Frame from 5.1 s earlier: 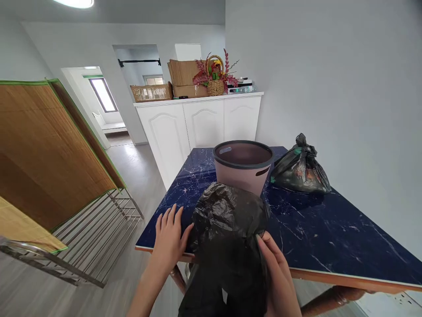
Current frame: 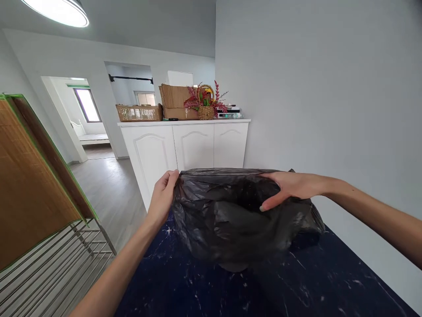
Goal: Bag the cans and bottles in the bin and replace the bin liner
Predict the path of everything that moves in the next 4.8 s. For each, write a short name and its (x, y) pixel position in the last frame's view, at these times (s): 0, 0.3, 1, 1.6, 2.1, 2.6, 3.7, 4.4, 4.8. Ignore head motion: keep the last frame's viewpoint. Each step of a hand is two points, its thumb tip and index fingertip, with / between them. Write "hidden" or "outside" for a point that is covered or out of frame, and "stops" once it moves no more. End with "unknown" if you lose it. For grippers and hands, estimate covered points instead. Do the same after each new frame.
mauve plastic waste bin: (233, 262) (233, 262) (233, 262) (233, 262) (263, 246) hidden (354, 261) stops
large black bin liner: (241, 216) (249, 206) (242, 209) (236, 215) (265, 240) hidden (368, 232) stops
left hand: (181, 170)/(180, 183) (190, 179)/(185, 189) (201, 216)/(200, 211) (186, 247)/(189, 226) (184, 249)/(186, 241) (183, 250)/(184, 245) (178, 275)/(180, 261) (176, 279)/(179, 269) (174, 279)/(178, 269)

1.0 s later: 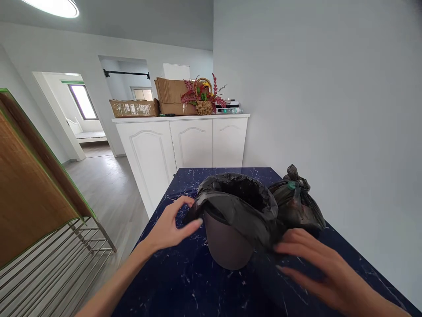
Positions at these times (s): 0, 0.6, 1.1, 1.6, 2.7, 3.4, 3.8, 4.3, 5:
mauve plastic waste bin: (231, 231) (231, 231) (260, 247) hidden (352, 256) stops
large black bin liner: (239, 207) (232, 213) (263, 239) hidden (365, 225) stops
left hand: (196, 215)/(195, 210) (182, 247)/(184, 225) (180, 249)/(182, 240) (179, 250)/(181, 244) (173, 275)/(176, 260) (171, 280)/(175, 268) stops
right hand: (283, 264)/(268, 248) (277, 247)/(265, 226) (292, 273)/(282, 267) unknown

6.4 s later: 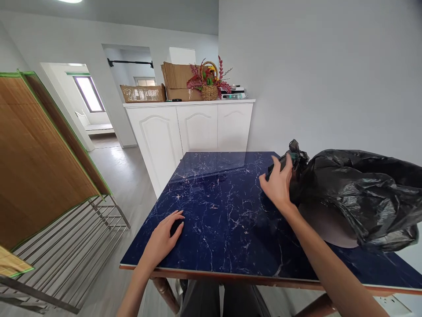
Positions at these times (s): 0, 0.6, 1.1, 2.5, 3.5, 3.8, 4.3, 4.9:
small translucent black trash bag: (292, 167) (280, 177) (237, 183) (222, 182) (219, 186) (221, 188) (221, 189) (219, 185)
left hand: (184, 225)/(186, 219) (184, 224)/(186, 219) (198, 213)/(200, 207) (200, 178)/(198, 182) (198, 186)/(201, 188) (198, 190)/(197, 192) (204, 196)/(199, 183) (192, 181)/(192, 191)
right hand: (265, 174)/(273, 158) (256, 177)/(261, 166) (219, 204)/(211, 197) (213, 197)/(214, 182) (222, 194)/(221, 192) (228, 202)/(231, 204) (224, 205)/(224, 200) (230, 196)/(232, 193)

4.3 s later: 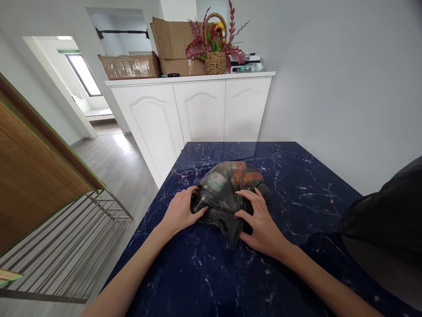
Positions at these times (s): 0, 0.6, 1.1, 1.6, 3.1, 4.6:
small translucent black trash bag: (229, 197) (227, 194) (229, 195) (230, 196) (236, 193) (224, 196)
clear bottle with teal cap: (214, 187) (214, 187) (214, 187) (214, 187) hidden (135, 172)
left hand: (206, 208)/(200, 190) (190, 192)/(189, 206) (204, 211)/(196, 202) (195, 214)/(194, 214) (207, 201)/(206, 190) (126, 161)/(121, 163)
right hand: (235, 225)/(235, 220) (244, 214)/(247, 211) (244, 215)/(245, 212) (244, 214)/(245, 211) (268, 191)/(264, 186) (267, 190)/(264, 195)

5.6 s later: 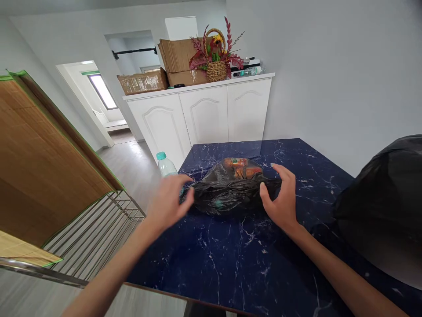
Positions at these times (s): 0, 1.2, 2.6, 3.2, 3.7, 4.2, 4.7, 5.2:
small translucent black trash bag: (231, 188) (237, 190) (228, 193) (232, 193) (224, 222) (231, 219) (237, 199) (239, 199)
clear bottle with teal cap: hidden (204, 196) (157, 188) stops
orange soda can: hidden hidden hidden hidden (251, 187) (242, 192) (247, 190) (247, 192)
left hand: (191, 190)/(189, 178) (189, 190)/(187, 184) (168, 189)/(166, 183) (243, 241)/(242, 214) (254, 312)/(251, 265) (228, 211)/(234, 196) (231, 185)/(234, 175) (231, 187)/(231, 173)
right hand: (261, 186)/(268, 167) (243, 202)/(235, 200) (236, 206)/(230, 204) (245, 197)/(240, 178) (233, 217)/(226, 221) (241, 204)/(234, 190) (250, 198)/(245, 182) (248, 199)/(244, 183)

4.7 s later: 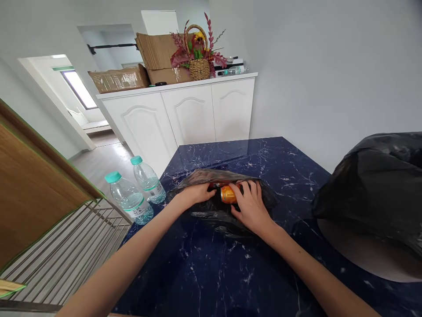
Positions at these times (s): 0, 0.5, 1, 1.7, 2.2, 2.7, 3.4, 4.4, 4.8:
small translucent black trash bag: (221, 204) (223, 205) (224, 210) (209, 213) (213, 221) (216, 223) (216, 223) (211, 229) (209, 229)
orange soda can: (212, 186) (212, 186) (205, 199) (113, 243) (121, 237) stops
orange soda can: (231, 195) (231, 196) (236, 197) (238, 199) (247, 209) (245, 214) (237, 220) (88, 281) (95, 272)
left hand: (216, 190)/(218, 179) (215, 193)/(215, 177) (204, 213)/(202, 191) (114, 239)/(99, 230) (129, 229)/(110, 230) unknown
right hand: (234, 203)/(229, 186) (233, 203)/(227, 188) (235, 203)/(232, 188) (232, 207)/(234, 191) (241, 215)/(233, 199) (247, 221)/(234, 208) (244, 231)/(225, 211) (234, 224)/(222, 213) (234, 223)/(224, 211)

